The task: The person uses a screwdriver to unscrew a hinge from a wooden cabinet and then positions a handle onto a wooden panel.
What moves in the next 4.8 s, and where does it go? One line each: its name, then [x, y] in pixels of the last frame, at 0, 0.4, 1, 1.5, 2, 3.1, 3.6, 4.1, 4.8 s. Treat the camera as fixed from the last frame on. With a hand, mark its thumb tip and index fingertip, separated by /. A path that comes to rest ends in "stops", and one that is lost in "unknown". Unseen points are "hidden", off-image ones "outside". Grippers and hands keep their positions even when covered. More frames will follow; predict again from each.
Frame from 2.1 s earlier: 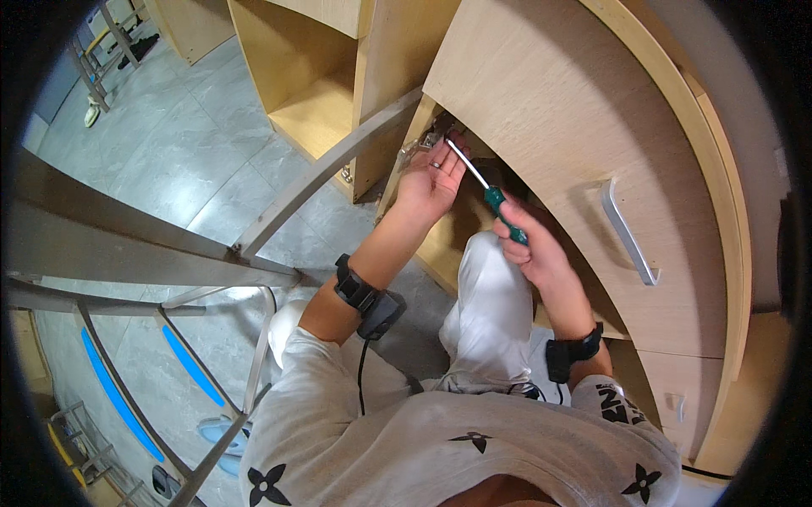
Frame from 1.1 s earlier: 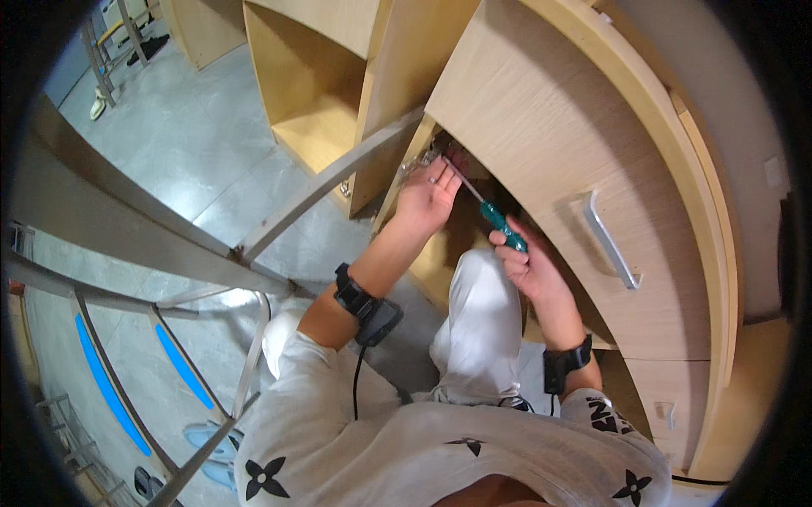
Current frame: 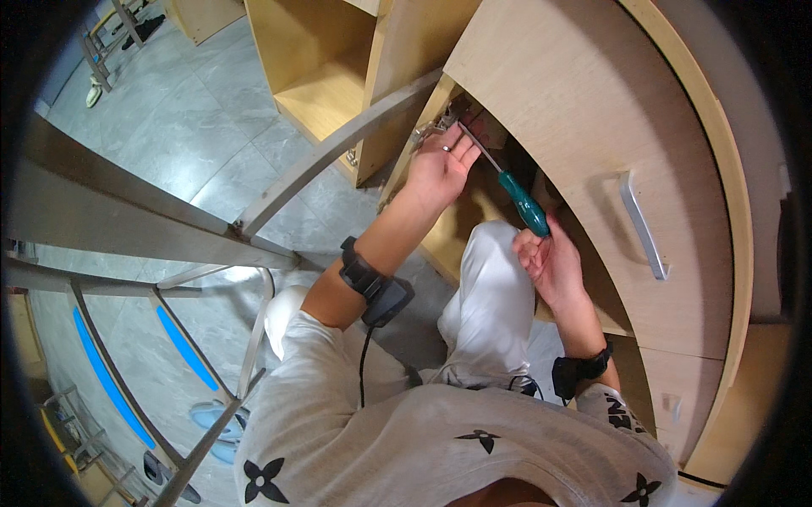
green-handled screwdriver: [506, 180] [502, 181] [504, 179] [504, 181] [503, 179] [501, 171] [503, 175] [499, 173] [529, 277]
left hand: [451, 125]/[459, 114] [448, 126]/[453, 120] [453, 122]/[455, 115] [456, 122]/[458, 115] [456, 123]/[456, 117] [456, 124]/[461, 115] [461, 126]/[461, 120] [459, 126]/[459, 119] [420, 146]/[422, 139]
right hand: [545, 219]/[519, 232] [531, 225]/[536, 211] [531, 224]/[539, 205] [532, 219]/[544, 196] [523, 225]/[533, 202] [503, 196]/[510, 168] [509, 187]/[508, 170] [512, 176]/[508, 190] [507, 282]/[496, 269]

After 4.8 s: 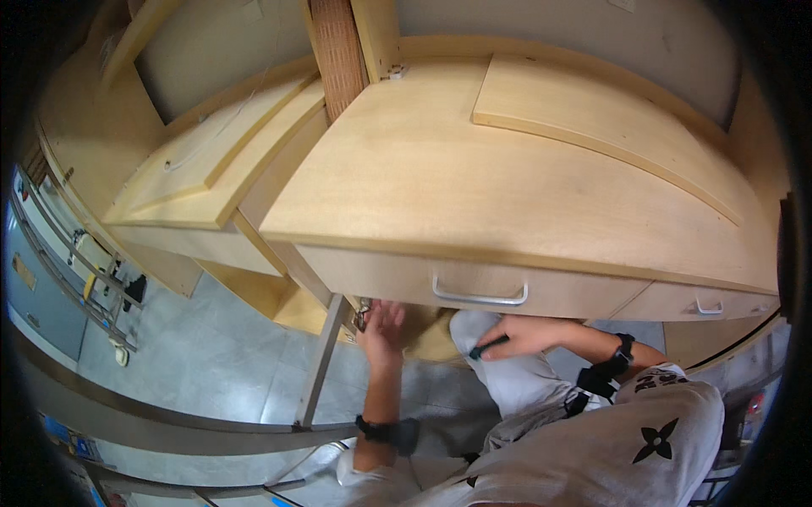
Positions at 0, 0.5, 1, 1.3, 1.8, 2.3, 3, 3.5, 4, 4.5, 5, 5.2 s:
green-handled screwdriver: [480, 350] [493, 384] [579, 368] [687, 206] [733, 218] [744, 170] stops
silver metal handle: [396, 71] [396, 71] [396, 71] [390, 84] [411, 84] [562, 104] [659, 118] [670, 110] [656, 109] [671, 129] [684, 168] [679, 169]
small screw: hidden hidden hidden hidden hidden hidden hidden hidden hidden [637, 136] [649, 162] [652, 160]
left hand: [377, 308]/[377, 301] [312, 337]/[318, 339] [380, 110]/[383, 107] [393, 103]/[385, 99] [386, 101]/[387, 99] [556, 171]/[563, 196] [658, 266]/[658, 266] [701, 237]/[684, 245] [699, 192]/[697, 202] [697, 207]/[696, 214] [701, 245]/[700, 255] [697, 246]/[696, 253]
right hand: [485, 355]/[479, 350] [496, 403]/[480, 396] [600, 399]/[567, 401] [700, 261]/[673, 255] [732, 231]/[734, 230] [691, 169]/[687, 176] [641, 85]/[701, 126] [631, 71]/[678, 100] [626, 91]/[634, 126] [636, 123]/[649, 154] [652, 150]/[672, 184] [654, 147]/[671, 183]

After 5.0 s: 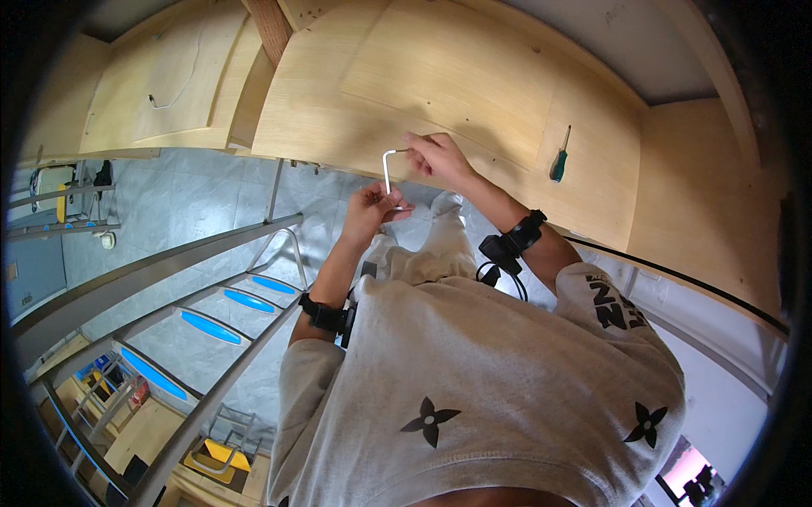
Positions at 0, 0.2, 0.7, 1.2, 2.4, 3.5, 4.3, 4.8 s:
silver metal handle: [387, 174] [392, 169] [372, 174] [354, 189] [347, 189] [381, 156] stops
small screw: [402, 151] [407, 149] [445, 108] [435, 105] hidden hidden hidden hidden
left hand: [399, 192]/[401, 194] [403, 190]/[405, 192] [384, 191]/[386, 194] [368, 202]/[372, 206] [366, 200]/[369, 203] [399, 170]/[402, 171] stops
right hand: [407, 146]/[413, 161] [409, 145]/[417, 158] [444, 109]/[445, 106] [439, 102]/[437, 100] [434, 106]/[441, 105] [414, 171]/[421, 178] stops

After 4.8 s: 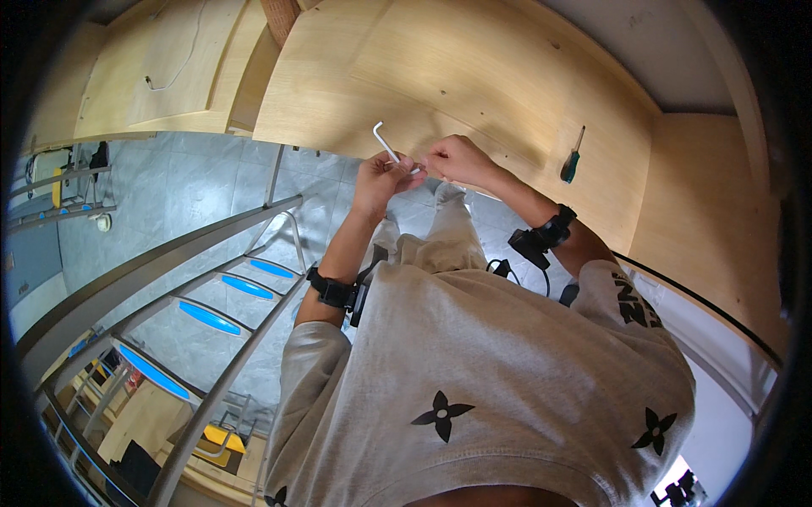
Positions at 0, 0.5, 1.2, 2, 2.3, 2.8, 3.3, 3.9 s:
silver metal handle: [387, 147] [382, 151] [375, 164] [353, 172] [338, 180] [371, 180] [377, 172] [376, 181]
wooden door panel: [466, 61] [466, 61] [466, 61] [462, 73] [455, 105] [457, 112] [454, 114] [444, 120]
small screw: [425, 165] [459, 125] hidden hidden hidden hidden hidden hidden
left hand: [408, 157]/[410, 160] [403, 160]/[405, 164] [395, 170]/[397, 172] [375, 177]/[379, 177] [358, 185]/[360, 186] [387, 182]/[387, 181] [389, 178]/[388, 180] [387, 186]/[388, 187]
right hand: [429, 160]/[436, 168] [466, 126]/[464, 125] [484, 110]/[487, 112] [474, 131]/[479, 130] [461, 181]/[465, 176] [463, 208]/[462, 188] [434, 204]/[431, 169] [436, 195]/[427, 172]

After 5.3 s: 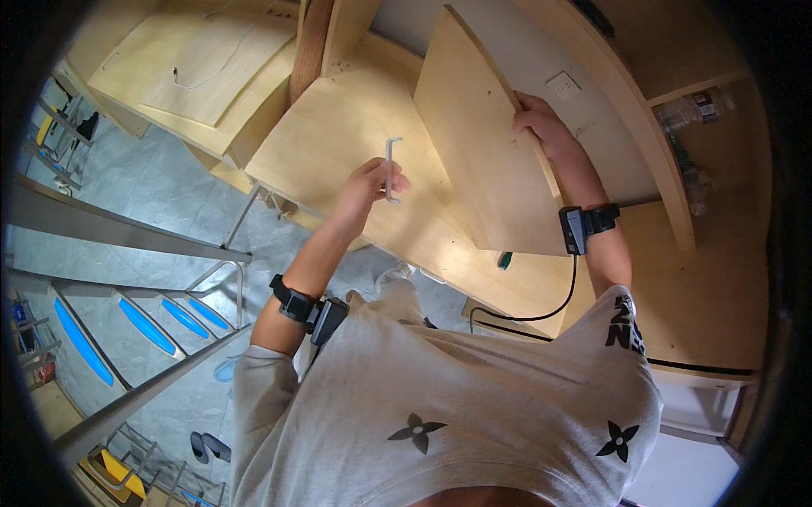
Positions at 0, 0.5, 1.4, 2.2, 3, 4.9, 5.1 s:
silver metal handle: [390, 169] [465, 147] [497, 117] [491, 120] [493, 119] [510, 126] [515, 127]
wooden door panel: [485, 146] [503, 143] [516, 142] [513, 139] [515, 139] [497, 148] [497, 151]
left hand: [390, 161]/[398, 171] [466, 139]/[465, 145] [497, 111]/[499, 119] [489, 116]/[495, 121] [492, 114]/[497, 119] [509, 122]/[501, 102] [513, 123]/[506, 101]
right hand: [518, 124]/[495, 99] [535, 121]/[516, 98] [524, 125]/[504, 97] [519, 125]/[499, 97] [519, 125]/[500, 100] [531, 123]/[513, 104] [536, 124]/[516, 109]

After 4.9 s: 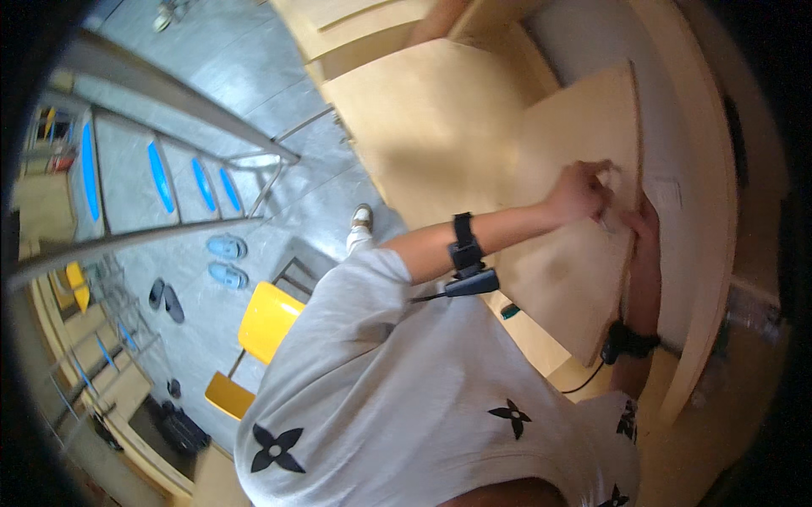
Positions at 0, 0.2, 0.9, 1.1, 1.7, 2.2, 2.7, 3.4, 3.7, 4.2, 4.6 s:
silver metal handle: [603, 196] [607, 201] [594, 186] [588, 180] [577, 172] [578, 176] [585, 178] [584, 178] [585, 173] stops
left hand: [604, 193]/[609, 167] [608, 196]/[614, 169] [602, 183]/[601, 153] [593, 180]/[592, 149] [581, 175]/[583, 144] [585, 177]/[584, 145] [592, 190]/[595, 150] [586, 214]/[588, 148] [582, 210]/[583, 186] [578, 203]/[573, 205] [573, 202]/[574, 200]
right hand: [625, 210]/[620, 177] [628, 214]/[620, 184] [631, 181]/[618, 167] [616, 162]/[608, 150] [607, 152]/[605, 149] [603, 147]/[594, 159] [608, 153]/[597, 154] [608, 153]/[596, 159] [597, 208]/[591, 204] [588, 218]/[583, 217] [583, 211]/[580, 208]

